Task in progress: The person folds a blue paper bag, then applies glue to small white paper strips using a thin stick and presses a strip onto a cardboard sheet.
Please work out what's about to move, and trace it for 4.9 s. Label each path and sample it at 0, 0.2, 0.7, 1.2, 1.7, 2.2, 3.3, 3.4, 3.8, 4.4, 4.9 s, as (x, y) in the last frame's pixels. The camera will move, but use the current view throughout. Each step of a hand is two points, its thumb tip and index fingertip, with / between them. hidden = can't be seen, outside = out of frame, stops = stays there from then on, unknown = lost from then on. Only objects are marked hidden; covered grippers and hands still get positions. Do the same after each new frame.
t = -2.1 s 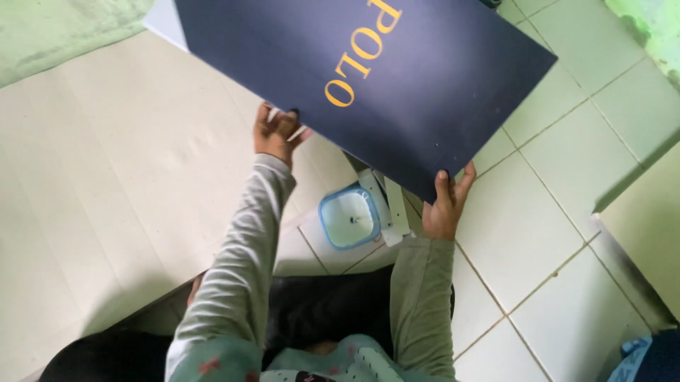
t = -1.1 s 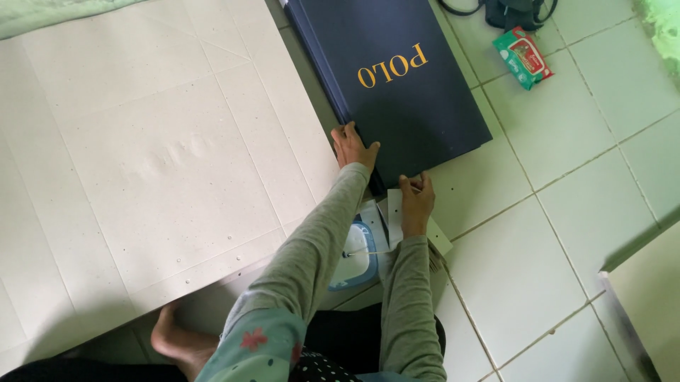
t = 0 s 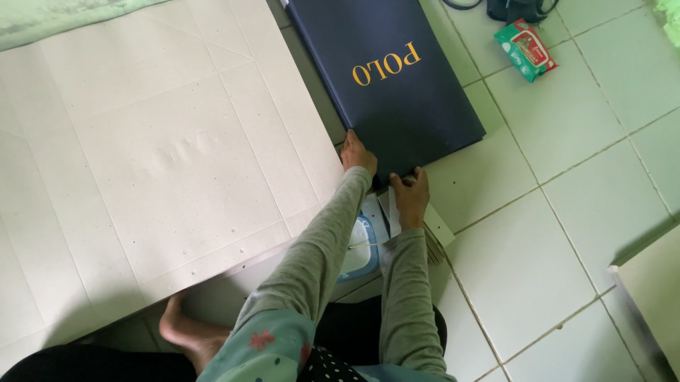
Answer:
navy blue POLO paper bag: (385, 64) (384, 64) (401, 153) stops
white paper strip with two holes: (394, 213) (394, 213) (394, 213) (394, 213) (394, 213) (400, 232) (264, 301) (264, 305) stops
thin wooden glue stick: (370, 253) (370, 253) (370, 253) (370, 253) (370, 253) (370, 253) (379, 249) (374, 256) (346, 276) (336, 296) (334, 294)
left hand: (365, 152)/(350, 131) (377, 155)/(353, 127) (211, 277)/(204, 250) (134, 298)/(128, 276) (153, 308)/(150, 289) (352, 238)/(357, 229) (259, 312)/(256, 317) (259, 314)/(254, 320) (261, 317)/(255, 313) (267, 313)/(264, 305) (262, 319)/(261, 310)
right hand: (392, 172)/(417, 167) (400, 170)/(414, 163) (342, 198)/(356, 179) (313, 219)/(317, 194) (310, 262)/(307, 246) (388, 241)/(416, 228) (398, 245)/(415, 238) (381, 253)/(385, 253) (343, 274)/(338, 271) (332, 296)/(323, 296) (334, 293)/(324, 295)

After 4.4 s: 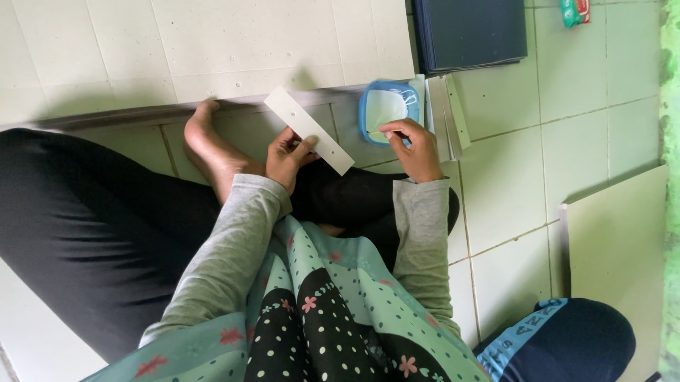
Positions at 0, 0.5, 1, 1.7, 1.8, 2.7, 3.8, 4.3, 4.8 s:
thin wooden glue stick: (391, 132) (390, 130) (384, 125) (410, 114) (415, 111) (346, 135) (345, 131) (342, 132) (324, 133)
left hand: (315, 136)/(310, 129) (313, 136)/(311, 129) (313, 138)/(311, 129) (312, 139)/(313, 132) (313, 139)/(314, 132) (296, 129)/(310, 129) stops
right hand: (387, 131)/(379, 128) (391, 128)/(380, 128) (379, 123)/(375, 121) (412, 113)/(413, 101) (421, 112)/(425, 100) (344, 129)/(340, 127) (345, 126)/(339, 126) (341, 126)/(334, 126) (325, 129)/(318, 129)

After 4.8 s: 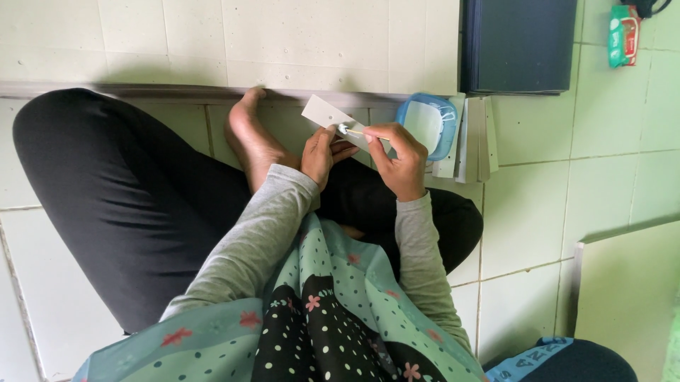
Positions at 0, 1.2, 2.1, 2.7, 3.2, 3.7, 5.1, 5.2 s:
white paper strip with two holes: (344, 125) (345, 127) (346, 127) (346, 127) (346, 126) (349, 127) (39, 7) outside
thin wooden glue stick: (368, 135) (378, 137) (387, 135) (384, 131) (418, 127) (455, 144) hidden hidden
left hand: (331, 128)/(341, 121) (331, 129)/(342, 124) (330, 130)/(340, 125) (330, 129)/(341, 125) (329, 128)/(340, 126) (330, 128)/(340, 128) outside outside
right hand: (369, 131)/(363, 130) (379, 133)/(374, 131) (392, 130)/(391, 128) (389, 127)/(388, 125) (425, 125)/(429, 116) (457, 143)/(463, 139) (104, 66)/(96, 33) (56, 58)/(41, 36)

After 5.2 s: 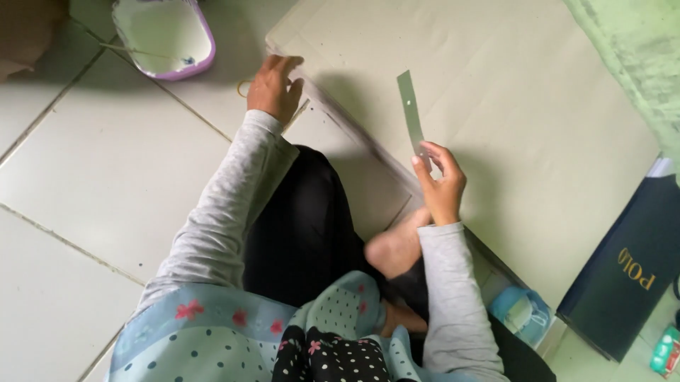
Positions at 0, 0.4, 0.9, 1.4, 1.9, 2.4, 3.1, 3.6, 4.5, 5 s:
white paper strip with two holes: (413, 120) (396, 101) (370, 103) (354, 92) (338, 97) (337, 99) (343, 101) stops
large creased cardboard sheet: (499, 117) (476, 95) (465, 97) (456, 102) (451, 103) (450, 106) (451, 113) stops
left hand: (298, 80)/(299, 62) (295, 53)/(273, 22) (301, 72)/(275, 68) (318, 89)/(314, 95) (323, 88)/(319, 89) stops
right hand: (418, 158)/(423, 145) (396, 132)/(409, 116) (376, 134)/(384, 118) (365, 123)/(370, 108) (356, 127)/(358, 113) (355, 126)/(357, 113) (367, 135)/(370, 128) stops

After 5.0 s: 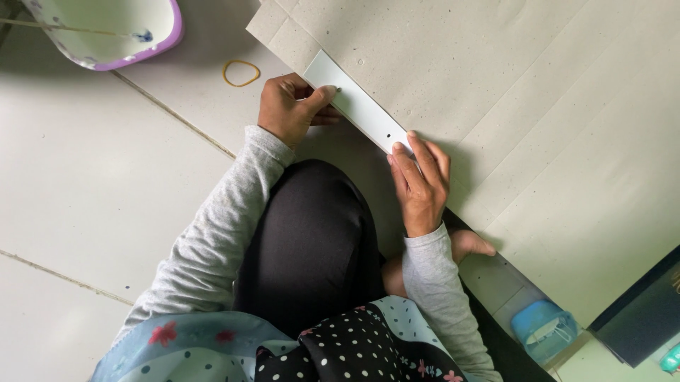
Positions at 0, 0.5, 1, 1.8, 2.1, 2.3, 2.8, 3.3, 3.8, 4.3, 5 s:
white paper strip with two holes: (362, 109) (363, 110) (362, 110) (363, 110) (362, 111) (361, 111) (364, 112) (362, 114) (363, 114) (357, 104) (352, 100)
large creased cardboard sheet: (506, 117) (508, 116) (508, 118) (511, 115) (515, 112) (516, 109) (519, 110) (516, 109) (522, 104) (514, 101) (529, 95)
left hand: (331, 92)/(329, 86) (331, 92)/(329, 84) (331, 92)/(329, 86) (331, 92)/(329, 86) (330, 91)/(328, 86) (332, 92)/(328, 86) (332, 93)/(328, 87) (334, 90)/(320, 101) (334, 91)/(330, 100) (342, 91)/(327, 104) (330, 100)/(340, 79)
right hand: (392, 154)/(395, 147) (389, 153)/(393, 146) (390, 154)/(394, 147) (390, 156)/(394, 146) (390, 159)/(395, 145) (386, 161)/(395, 145) (385, 157)/(389, 140) (392, 149)/(396, 142) (394, 148)/(395, 144) (368, 122)/(354, 105) (367, 131)/(354, 108)

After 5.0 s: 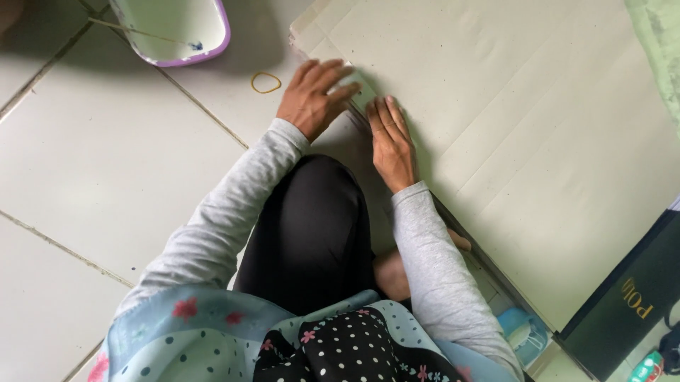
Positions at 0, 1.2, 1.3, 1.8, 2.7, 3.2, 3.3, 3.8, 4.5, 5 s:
white paper strip with two holes: (368, 100) (368, 102) (365, 100) (365, 106) (382, 118) (386, 106) (388, 108) (433, 117) (377, 113) (377, 113)
left hand: (348, 101)/(360, 83) (351, 89)/(352, 90) (346, 90)/(351, 92) (345, 93)/(350, 95) (360, 108)/(370, 105) (365, 121)/(393, 112) (370, 120)/(395, 113) (473, 156)/(484, 156) (503, 285)/(497, 286) (494, 299)/(500, 292)
right hand: (379, 125)/(370, 105) (380, 124)/(369, 104) (373, 128)/(367, 104) (376, 128)/(367, 109) (403, 149)/(404, 132) (396, 130)/(397, 112) (398, 130)/(400, 112) (477, 236)/(486, 228) (475, 300)/(477, 294) (553, 368)/(555, 360)

